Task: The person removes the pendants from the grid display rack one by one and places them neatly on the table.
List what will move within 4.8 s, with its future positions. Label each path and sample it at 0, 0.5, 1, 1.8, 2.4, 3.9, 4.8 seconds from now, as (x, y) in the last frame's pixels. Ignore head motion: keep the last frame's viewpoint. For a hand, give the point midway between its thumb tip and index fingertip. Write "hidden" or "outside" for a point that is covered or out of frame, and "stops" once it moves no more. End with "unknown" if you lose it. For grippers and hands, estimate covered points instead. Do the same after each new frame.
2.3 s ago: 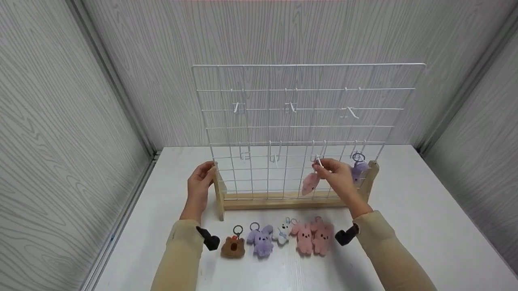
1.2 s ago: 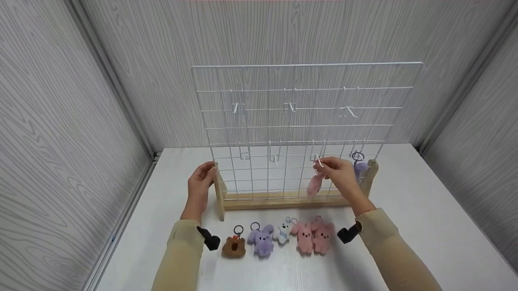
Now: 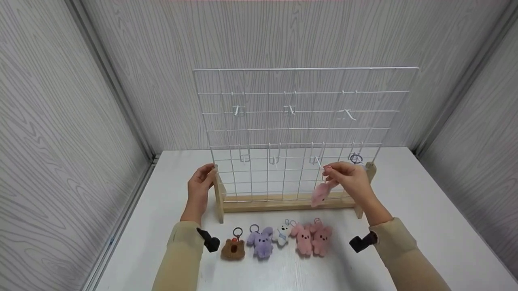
pink plush bunny keychain: (321, 193) (325, 201) (333, 210) (346, 231) (356, 247) (349, 242) (350, 243)
right hand: (322, 166) (327, 173) (335, 183) (350, 202) (358, 219) (341, 210) (342, 207)

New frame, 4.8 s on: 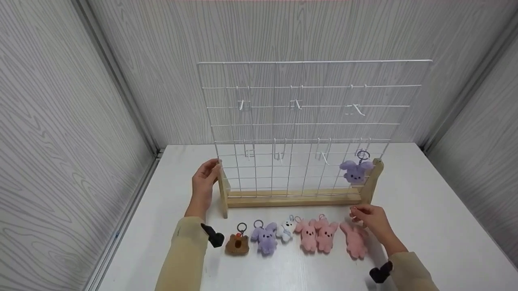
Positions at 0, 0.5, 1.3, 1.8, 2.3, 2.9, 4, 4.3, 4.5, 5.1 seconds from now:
purple plush bunny keychain: (356, 172) (356, 172) (356, 172) (356, 172) (356, 172) (356, 172) (358, 174) (358, 175) (361, 177) (370, 184)
right hand: (347, 204) (349, 203) (358, 197) (364, 191) (376, 169) (371, 154) (365, 152) (367, 152) (369, 154) (379, 161)

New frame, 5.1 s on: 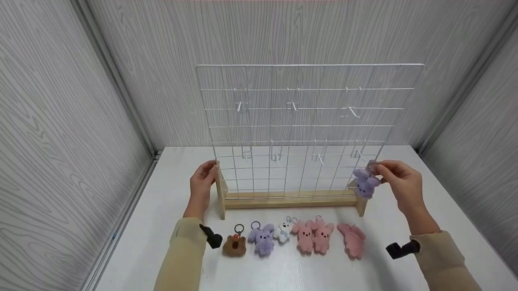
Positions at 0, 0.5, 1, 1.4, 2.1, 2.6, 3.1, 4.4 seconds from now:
purple plush bunny keychain: (365, 185) (367, 196) (367, 217) (372, 229) (379, 250) (380, 252) (378, 248) (383, 247)
right hand: (374, 163) (377, 174) (376, 194) (379, 209) (386, 228) (387, 228) (385, 218) (379, 217)

